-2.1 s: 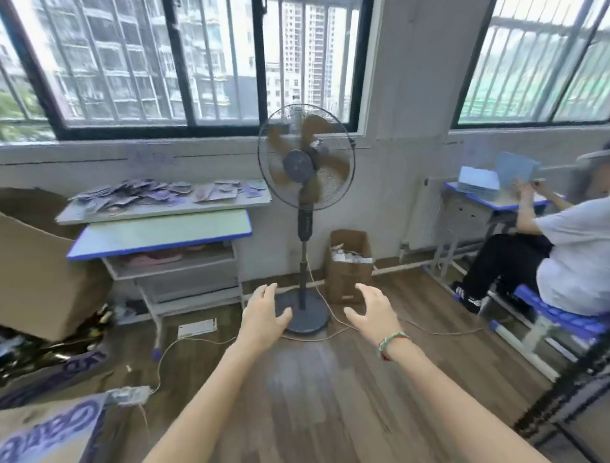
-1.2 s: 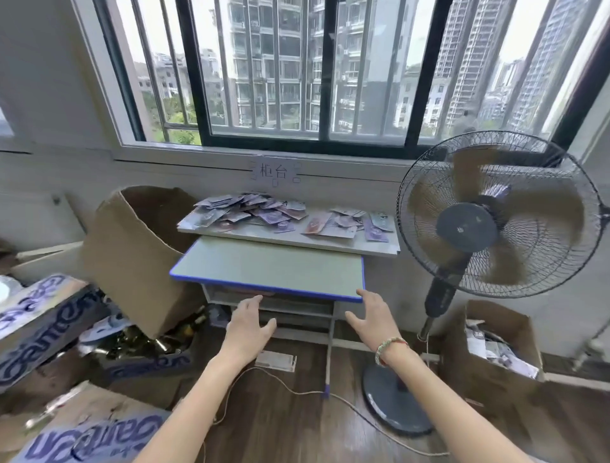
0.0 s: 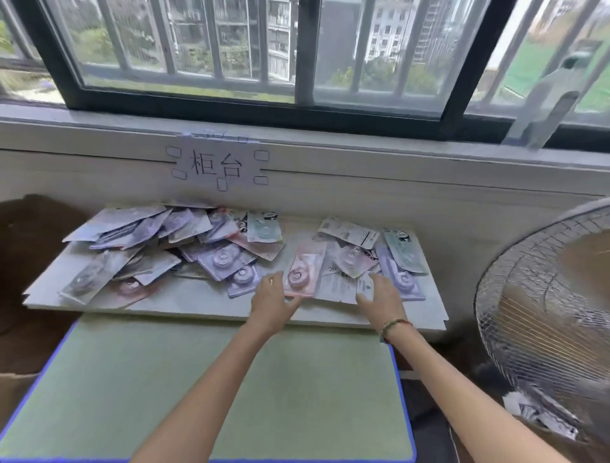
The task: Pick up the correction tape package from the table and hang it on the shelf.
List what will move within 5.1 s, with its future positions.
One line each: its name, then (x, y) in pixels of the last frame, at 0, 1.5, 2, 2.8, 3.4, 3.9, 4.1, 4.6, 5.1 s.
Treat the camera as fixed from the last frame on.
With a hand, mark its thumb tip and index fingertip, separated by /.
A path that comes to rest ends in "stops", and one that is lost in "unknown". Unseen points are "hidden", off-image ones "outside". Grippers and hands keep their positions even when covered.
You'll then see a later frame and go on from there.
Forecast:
peach correction tape package: (302, 274) (305, 273) (290, 272) outside hidden hidden hidden hidden hidden
pink panda correction tape package: (354, 261) (354, 286) (351, 287) outside hidden hidden hidden hidden hidden
left hand: (301, 292)/(278, 270) (318, 282)/(288, 254) (306, 288)/(275, 250) outside/(473, 439) unknown
right hand: (358, 293)/(369, 274) (339, 292)/(368, 271) (333, 301)/(369, 273) outside unknown

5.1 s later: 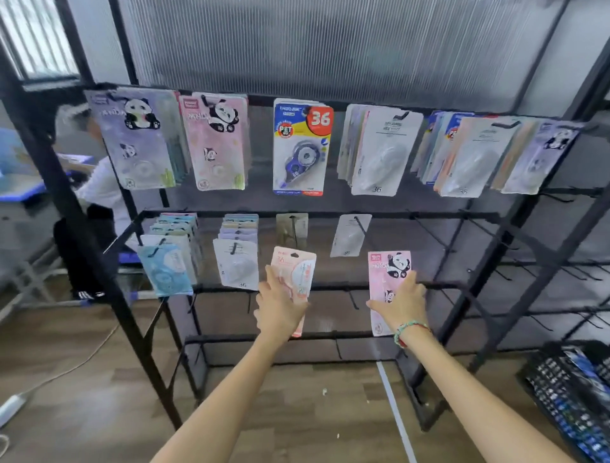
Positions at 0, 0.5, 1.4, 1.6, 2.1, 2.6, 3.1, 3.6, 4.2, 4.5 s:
peach correction tape package: (291, 288) (294, 285) (296, 279) (295, 278) (293, 248) (292, 242) (296, 234) (296, 234) hidden hidden
pink panda correction tape package: (391, 290) (383, 284) (380, 282) (376, 279) (359, 245) (356, 239) (355, 234) (355, 234) hidden hidden
left hand: (308, 301)/(273, 272) (311, 298)/(271, 264) (316, 290)/(272, 260) (315, 289)/(273, 260) (311, 258)/(278, 238) (310, 252)/(278, 232) (312, 258)/(277, 234) (262, 312)/(228, 282) unknown
right hand: (365, 305)/(407, 279) (361, 298)/(394, 271) (360, 295)/(393, 263) (356, 291)/(391, 260) (341, 257)/(372, 234) (338, 250)/(370, 228) (343, 263)/(374, 242) (300, 303)/(310, 270) outside unknown

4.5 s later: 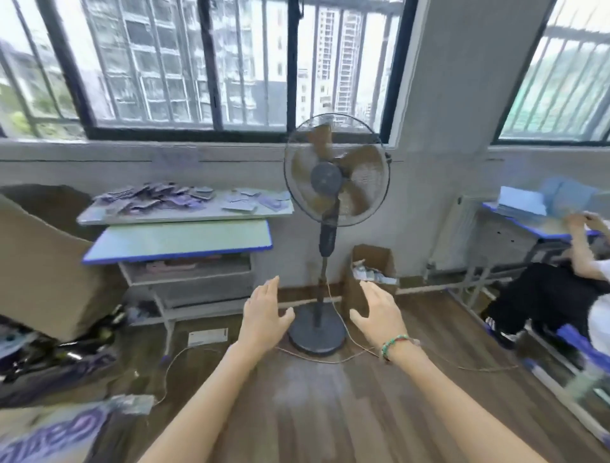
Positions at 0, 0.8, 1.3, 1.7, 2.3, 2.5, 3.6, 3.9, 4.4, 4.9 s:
white correction tape package: (239, 206) (239, 206) (239, 206) (239, 206) (241, 202) (234, 193) (212, 204) (213, 203) (211, 203) (198, 193)
left hand: (291, 303)/(275, 272) (213, 225)/(197, 211) (214, 202)/(206, 190) (231, 206)/(231, 194) (238, 204)/(243, 201) (232, 193)/(235, 194) (224, 206)/(204, 197) (222, 205)/(202, 195) (220, 203)/(200, 195) (209, 195)/(184, 183)
right hand: (350, 307)/(362, 278) (260, 221)/(265, 208) (254, 202)/(260, 196) (261, 206)/(266, 202) (264, 203)/(268, 200) (256, 199)/(260, 196) (232, 201)/(243, 200) (227, 204)/(241, 195) (227, 207)/(240, 194) (223, 199)/(242, 184)

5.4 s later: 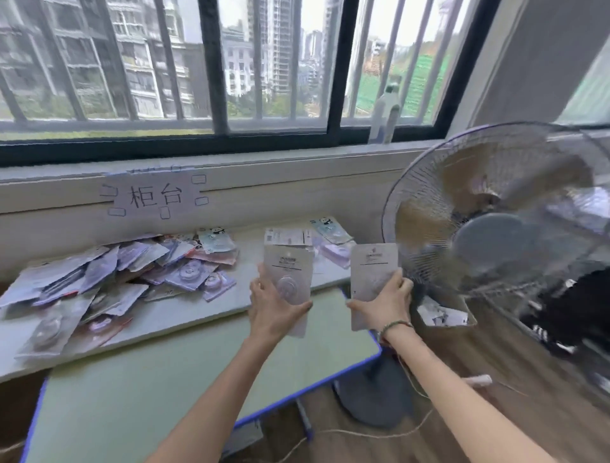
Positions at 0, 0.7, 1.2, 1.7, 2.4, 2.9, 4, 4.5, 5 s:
white correction tape package: (287, 288) outside hidden hidden hidden hidden hidden hidden hidden
left hand: (312, 303)/(258, 262) outside unknown

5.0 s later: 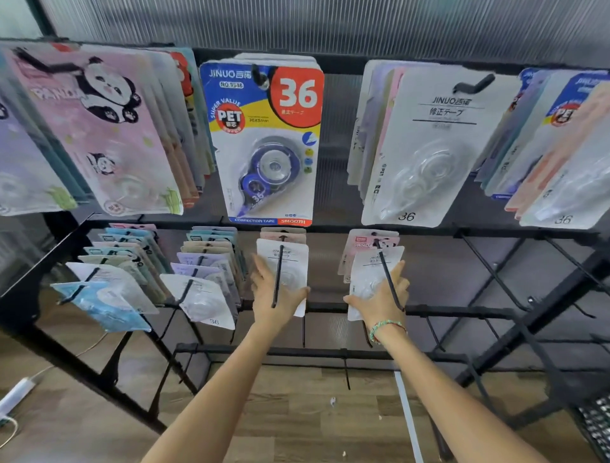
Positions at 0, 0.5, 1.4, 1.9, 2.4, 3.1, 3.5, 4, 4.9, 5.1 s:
white correction tape package: (283, 276) (285, 269) (289, 257) stops
white correction tape package: (375, 282) (371, 270) (371, 258) stops
left hand: (311, 287)/(250, 254) (313, 279)/(252, 248) (237, 388)/(177, 348) outside unknown
right hand: (344, 298)/(404, 260) (340, 287)/(402, 255) (305, 367)/(347, 316) outside unknown

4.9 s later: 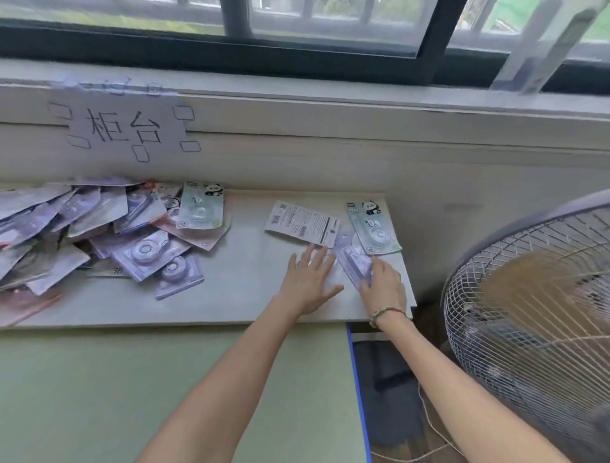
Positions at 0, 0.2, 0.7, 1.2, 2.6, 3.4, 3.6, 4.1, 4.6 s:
white correction tape package: (322, 269) (316, 274) (284, 307) (252, 327) outside hidden hidden hidden hidden
purple correction tape package: (360, 266) (357, 268) (340, 294) (327, 304) outside hidden hidden hidden hidden
left hand: (340, 284)/(330, 249) (337, 284)/(328, 254) (298, 305)/(285, 278) (277, 326)/(248, 298) outside unknown
right hand: (367, 277)/(374, 256) (363, 281)/(374, 257) (333, 296)/(355, 285) (313, 320)/(342, 295) outside unknown

